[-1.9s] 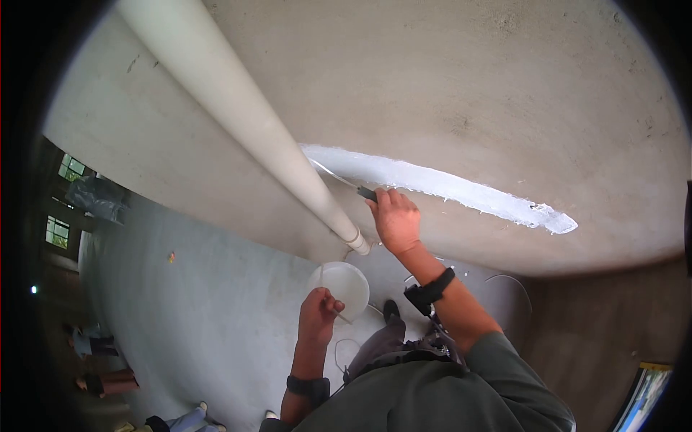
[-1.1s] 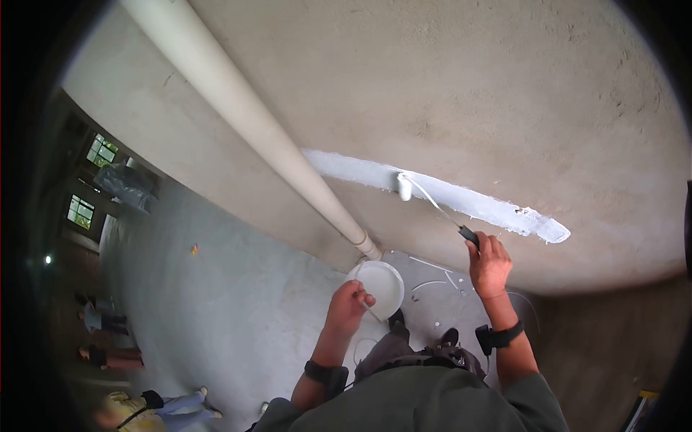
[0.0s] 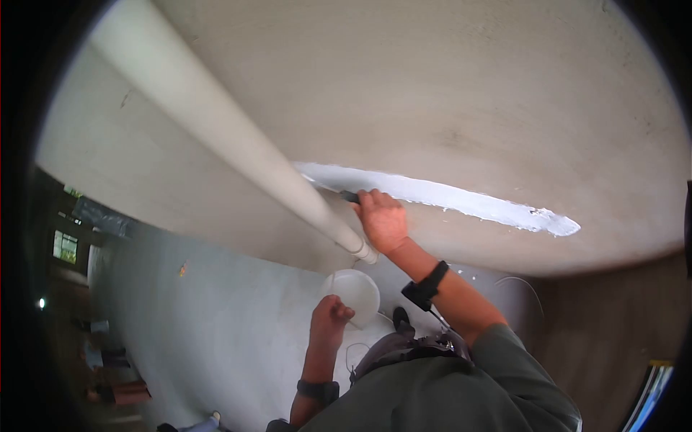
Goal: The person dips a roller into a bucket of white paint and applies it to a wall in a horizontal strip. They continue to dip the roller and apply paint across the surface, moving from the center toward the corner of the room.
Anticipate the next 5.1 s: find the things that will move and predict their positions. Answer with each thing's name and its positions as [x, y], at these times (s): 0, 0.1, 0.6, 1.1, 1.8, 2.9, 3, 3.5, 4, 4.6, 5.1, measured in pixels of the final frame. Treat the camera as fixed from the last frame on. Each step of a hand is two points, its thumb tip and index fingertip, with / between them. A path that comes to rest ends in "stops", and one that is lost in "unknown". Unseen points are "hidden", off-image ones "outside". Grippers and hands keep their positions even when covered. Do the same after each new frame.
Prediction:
small paint roller with dark handle: [328, 188] [328, 188] [361, 194] [438, 214] [541, 240] [575, 244] [572, 243] [573, 243] [569, 244] [563, 245] [597, 255]
white paint bucket: [350, 298] [351, 296] [367, 295] [405, 305] [464, 314] [494, 314] [492, 312] [490, 311] [482, 313] [484, 314] [516, 311]
left hand: [333, 298]/[338, 303] [331, 296]/[335, 302] [345, 293]/[350, 299] [386, 301]/[391, 308] [447, 307]/[451, 315] [483, 307]/[487, 311] [482, 304]/[485, 309] [479, 304]/[482, 309] [471, 306]/[475, 311] [475, 304]/[478, 311] [508, 300]/[510, 305]
right hand: [355, 207]/[363, 196] [348, 205]/[357, 195] [393, 220]/[402, 209] [473, 244]/[483, 234] [564, 270]/[573, 262] [595, 270]/[602, 263] [594, 267]/[600, 261] [598, 270]/[602, 263] [592, 271]/[597, 265] [585, 271]/[591, 266] [612, 280]/[617, 275]

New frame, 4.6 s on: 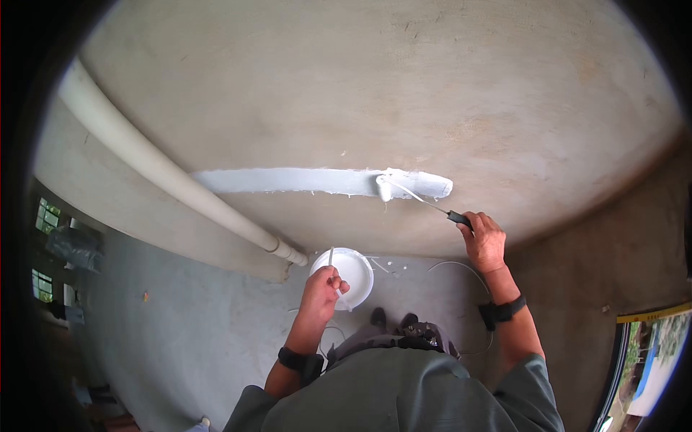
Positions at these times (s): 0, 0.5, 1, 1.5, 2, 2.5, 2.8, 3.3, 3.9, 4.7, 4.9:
small paint roller with dark handle: [423, 201] [483, 208] [521, 214] [467, 203] [473, 205] [528, 220] [506, 215] [464, 267] [457, 265] [452, 276] [456, 280]
white paint bucket: [342, 278] [379, 274] [424, 272] [433, 267] [429, 268] [446, 271] [446, 271] [432, 267] [423, 267] [419, 270] [416, 272]
left hand: [331, 269]/[334, 275] [365, 262]/[368, 268] [408, 259]/[412, 264] [418, 257]/[422, 262] [416, 257]/[420, 263] [433, 262]/[435, 266] [432, 259]/[437, 265] [425, 257]/[431, 264] [414, 255]/[420, 263] [410, 257]/[415, 264] [408, 258]/[412, 265]
right hand: [461, 225]/[468, 218] [514, 233]/[521, 226] [546, 239]/[552, 232] [499, 227]/[506, 216] [503, 227]/[510, 217] [550, 243]/[555, 236] [531, 240]/[537, 232] [496, 273]/[499, 274] [495, 282]/[498, 273] [490, 286]/[489, 273] [496, 291]/[496, 278]

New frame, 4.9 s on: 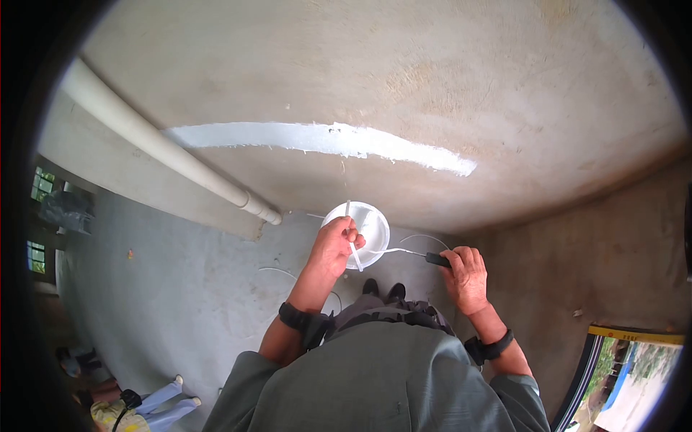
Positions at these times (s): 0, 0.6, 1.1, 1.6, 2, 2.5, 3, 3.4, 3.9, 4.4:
small paint roller with dark handle: [400, 249] [402, 240] [408, 240] [462, 193] [512, 197] [524, 207] [460, 177] [405, 163] [371, 161] [464, 191]
white paint bucket: [355, 234] [350, 236] [357, 236] [386, 225] [415, 220] [424, 228] [406, 239] [367, 247] [332, 244] [354, 243]
left hand: [348, 219]/[351, 226] [343, 219]/[346, 226] [349, 218]/[352, 225] [378, 204]/[380, 211] [405, 203]/[407, 208] [413, 214]/[416, 220] [394, 228]/[397, 235] [358, 237]/[361, 243] [321, 236]/[325, 241] [339, 234]/[343, 239]
right hand: [447, 270]/[446, 255] [437, 267]/[435, 274] [440, 269]/[445, 269] [490, 232]/[498, 229] [533, 227]/[541, 224] [541, 233]/[547, 231] [491, 206]/[502, 200] [440, 189]/[452, 181] [403, 188]/[415, 179] [489, 221]/[497, 219]

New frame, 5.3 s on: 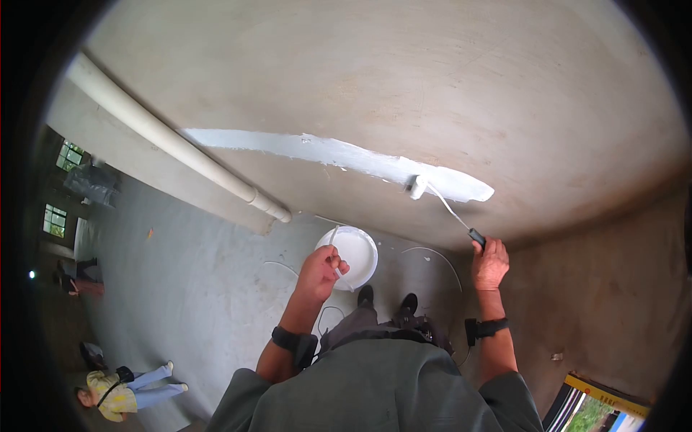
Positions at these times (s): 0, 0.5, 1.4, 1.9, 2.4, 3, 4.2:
small paint roller with dark handle: [450, 210] [379, 184] [363, 183] [357, 182] [353, 183] [370, 190] [352, 178]
white paint bucket: [346, 258] [317, 261] [291, 248] [292, 255] [287, 259] [293, 262] [294, 257]
left hand: [330, 248]/[334, 253] [304, 252]/[308, 257] [280, 241]/[283, 246] [283, 246]/[286, 252] [279, 249]/[283, 256] [285, 252]/[287, 258] [286, 249]/[288, 255]
right hand: [474, 243]/[486, 238] [409, 214]/[421, 207] [391, 214]/[403, 209] [385, 211]/[397, 207] [378, 212]/[391, 211] [395, 224]/[406, 220] [380, 209]/[392, 202]

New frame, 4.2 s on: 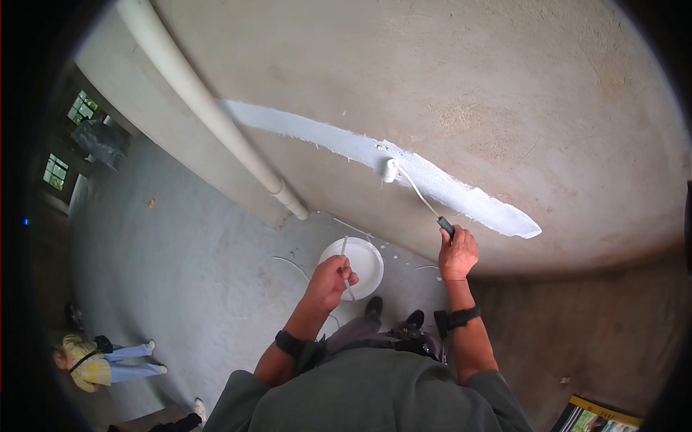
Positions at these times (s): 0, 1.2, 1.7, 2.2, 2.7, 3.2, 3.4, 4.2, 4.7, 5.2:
small paint roller with dark handle: [418, 195] [418, 196] [473, 231] [518, 258] [546, 275] [539, 268] [527, 258] [546, 272] [514, 247] [557, 281]
white paint bucket: [351, 268] [350, 260] [366, 260] [391, 267] [416, 271] [439, 277] [447, 280] [458, 284] stops
left hand: [343, 258]/[345, 264] [342, 251]/[344, 256] [355, 251]/[357, 257] [380, 255]/[383, 261] [405, 260]/[408, 265] [428, 266]/[431, 272] [435, 267]/[438, 273] [447, 271]/[449, 276] stops
right hand: [442, 231]/[455, 227] [441, 230]/[454, 227] [490, 264]/[502, 262] [530, 289]/[540, 289] [555, 304]/[563, 302] [549, 299]/[559, 296] [539, 287]/[550, 282] [553, 303]/[563, 301] [527, 276]/[538, 272] [561, 311]/[572, 309]

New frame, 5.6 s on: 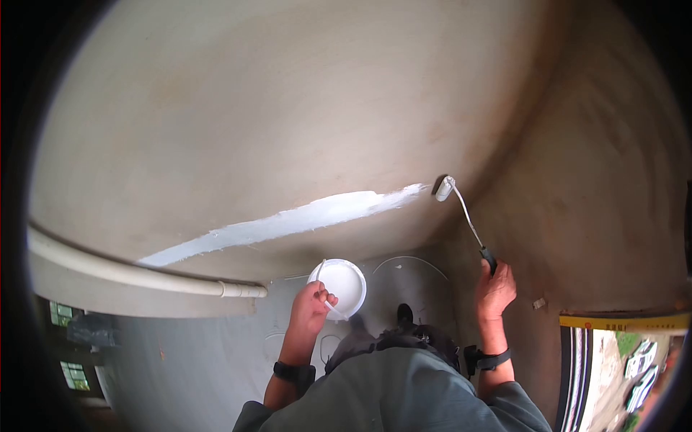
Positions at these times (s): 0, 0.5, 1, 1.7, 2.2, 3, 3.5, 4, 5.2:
small paint roller with dark handle: [469, 220] [423, 232] [348, 234] [378, 229] [441, 219] [395, 227] [379, 232] [455, 207] [393, 228]
white paint bucket: [336, 289] [325, 285] [296, 288] [325, 287] [352, 282] [344, 292] [325, 294] [335, 282] [338, 287]
left hand: [318, 283]/[320, 289] [311, 278]/[312, 281] [288, 278]/[288, 282] [317, 276]/[316, 281] [343, 272]/[341, 277] [333, 281]/[332, 284] [316, 282]/[316, 286] [324, 273]/[322, 278] [329, 275]/[328, 281]
right hand: [485, 263]/[496, 261] [405, 271]/[418, 269] [315, 262]/[319, 261] [348, 246]/[347, 251] [417, 232]/[413, 235] [360, 258]/[366, 252] [349, 256]/[354, 254] [429, 219]/[426, 222] [361, 258]/[364, 258]

